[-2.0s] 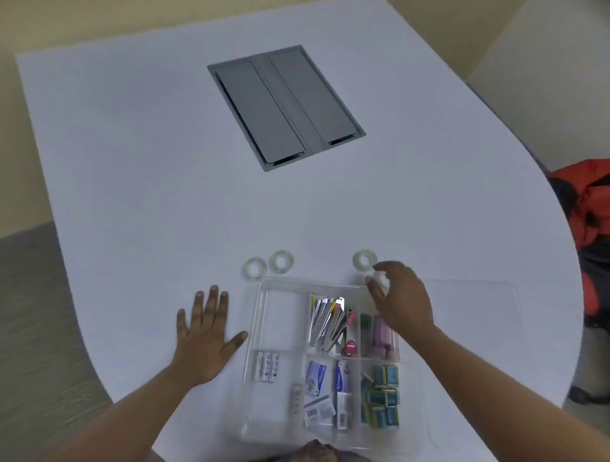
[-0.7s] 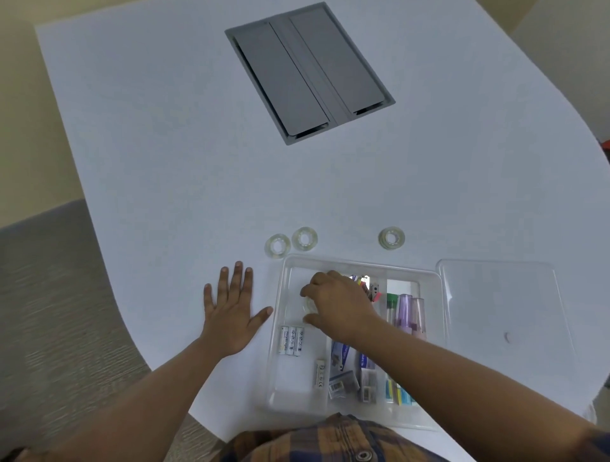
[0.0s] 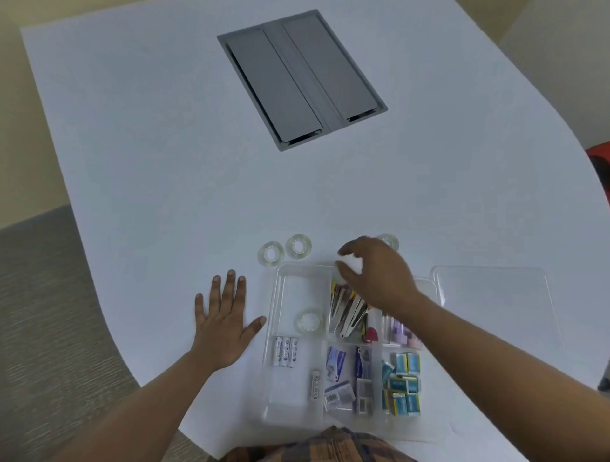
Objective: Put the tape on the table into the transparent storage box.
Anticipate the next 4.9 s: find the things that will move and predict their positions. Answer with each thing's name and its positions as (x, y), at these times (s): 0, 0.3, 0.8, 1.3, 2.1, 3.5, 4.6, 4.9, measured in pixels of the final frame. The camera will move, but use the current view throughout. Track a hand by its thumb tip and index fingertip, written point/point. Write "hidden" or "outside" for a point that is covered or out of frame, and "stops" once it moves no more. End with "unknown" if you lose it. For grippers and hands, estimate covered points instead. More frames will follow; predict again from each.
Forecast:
clear tape roll: (388, 243) (388, 244) (374, 234) (302, 311) (291, 321) stops
clear tape roll: (271, 253) (271, 253) (271, 253) (271, 253) (271, 253) (296, 295) (293, 299) (293, 299)
left hand: (261, 315)/(239, 277) (262, 315)/(239, 277) (262, 314)/(239, 278) (262, 315)/(239, 277) (262, 312)/(240, 276) (303, 312)/(302, 302) (307, 267)/(302, 239) (315, 252)/(306, 228)
right hand: (338, 261)/(340, 252) (381, 254)/(390, 229) (368, 245)/(375, 220) (308, 331)/(305, 321) (342, 311)/(366, 267) (349, 308)/(366, 267) stops

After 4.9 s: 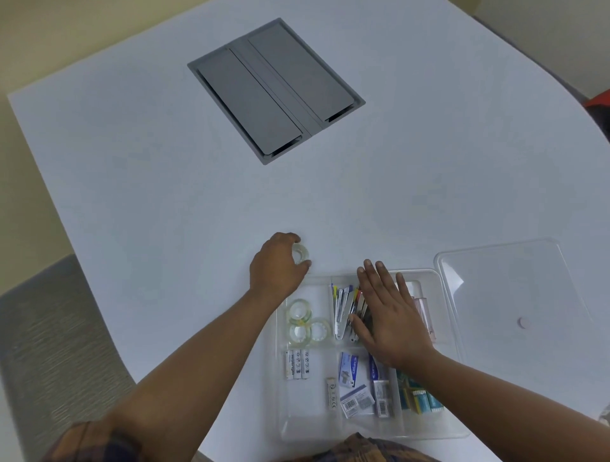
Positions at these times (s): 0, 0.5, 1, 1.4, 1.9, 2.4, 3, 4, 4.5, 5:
clear tape roll: (298, 254) (294, 243) (317, 308) (314, 306) (307, 308) (299, 307) hidden hidden hidden hidden
left hand: (310, 261)/(298, 238) (300, 254)/(288, 230) (321, 322)/(316, 288) (273, 311)/(264, 299) (255, 341)/(232, 305) stops
right hand: (353, 311)/(363, 268) (353, 311)/(363, 268) (351, 311)/(362, 268) (348, 314)/(354, 275) (316, 320)/(313, 298) (302, 313)/(301, 303) (299, 312)/(293, 303) (307, 316)/(302, 307) (330, 313)/(320, 312) (296, 324)/(313, 321)

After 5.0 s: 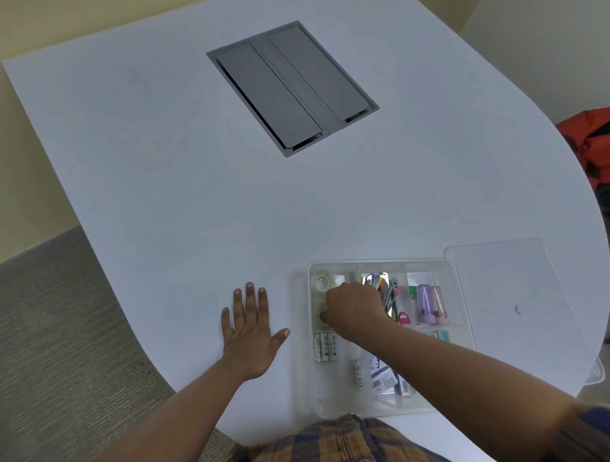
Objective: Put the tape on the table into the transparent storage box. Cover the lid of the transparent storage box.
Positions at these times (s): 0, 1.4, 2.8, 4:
transparent plastic lid: (518, 310) (518, 310) (546, 281) (397, 290)
left hand: (286, 326)/(258, 289) (286, 326)/(258, 289) (524, 365)/(494, 307) (324, 317)/(322, 303)
right hand: (325, 307)/(340, 306) (329, 306)/(325, 283) (580, 362)/(582, 351) (504, 307)/(526, 262)

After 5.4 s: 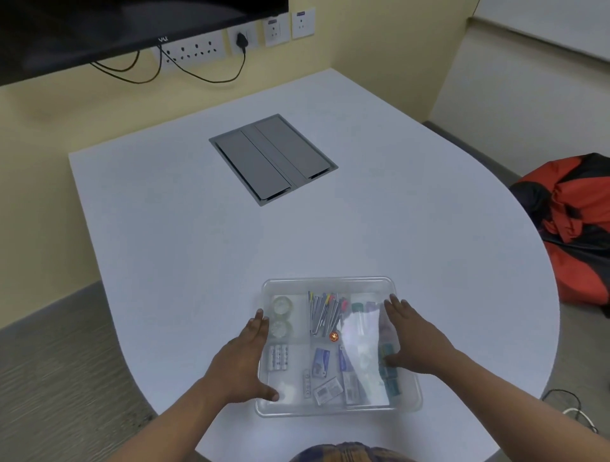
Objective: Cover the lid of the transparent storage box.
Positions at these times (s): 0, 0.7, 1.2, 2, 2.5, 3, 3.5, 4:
transparent plastic lid: (335, 339) (334, 335) (332, 321) (331, 314) (332, 317) (333, 318) (334, 314) (333, 298)
transparent compartment storage box: (335, 350) (335, 352) (333, 340) (331, 324) (332, 323) (331, 324) (331, 324) (329, 307)
left hand: (282, 392)/(265, 312) (267, 279)/(260, 299) (270, 266)/(265, 286) (264, 375)/(266, 376) (267, 374)/(261, 370) (299, 389)/(272, 303) (307, 380)/(272, 303) (306, 361)/(270, 291)
right hand: (378, 359)/(388, 297) (387, 277)/(392, 299) (386, 269)/(394, 292) (394, 379)/(392, 377) (394, 381)/(397, 379) (378, 382)/(399, 305) (379, 379)/(398, 304) (375, 359)/(395, 288)

